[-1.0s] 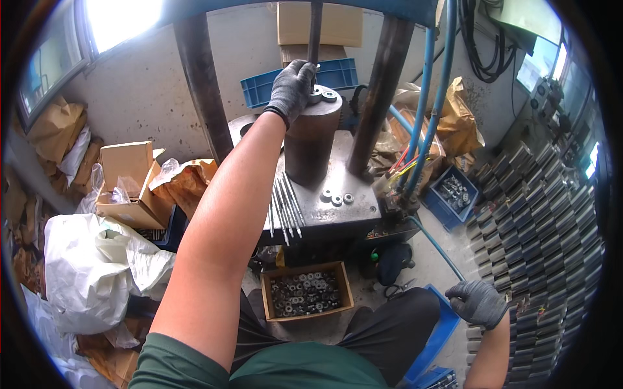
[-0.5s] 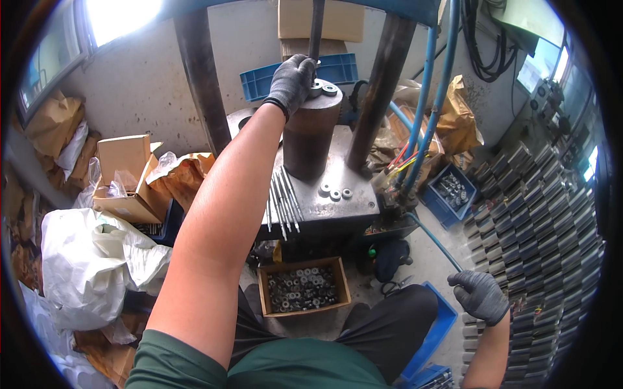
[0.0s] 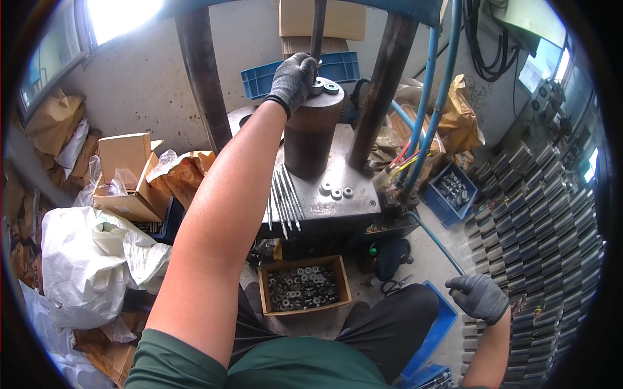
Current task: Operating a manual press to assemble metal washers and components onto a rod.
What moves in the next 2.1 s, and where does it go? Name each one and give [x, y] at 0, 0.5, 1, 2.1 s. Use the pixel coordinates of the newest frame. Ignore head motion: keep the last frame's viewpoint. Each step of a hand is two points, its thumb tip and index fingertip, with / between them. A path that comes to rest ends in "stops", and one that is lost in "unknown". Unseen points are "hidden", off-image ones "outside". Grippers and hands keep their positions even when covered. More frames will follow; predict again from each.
blue press lever: [440, 246] [445, 234] [451, 189] [456, 204]
left hand: [312, 62]/[315, 66] [311, 61]/[315, 64] [298, 61]/[301, 51] [322, 187]/[324, 178]
right hand: [455, 294]/[451, 285] [479, 247]/[476, 238] [486, 126]/[485, 121] [492, 162]/[492, 155]

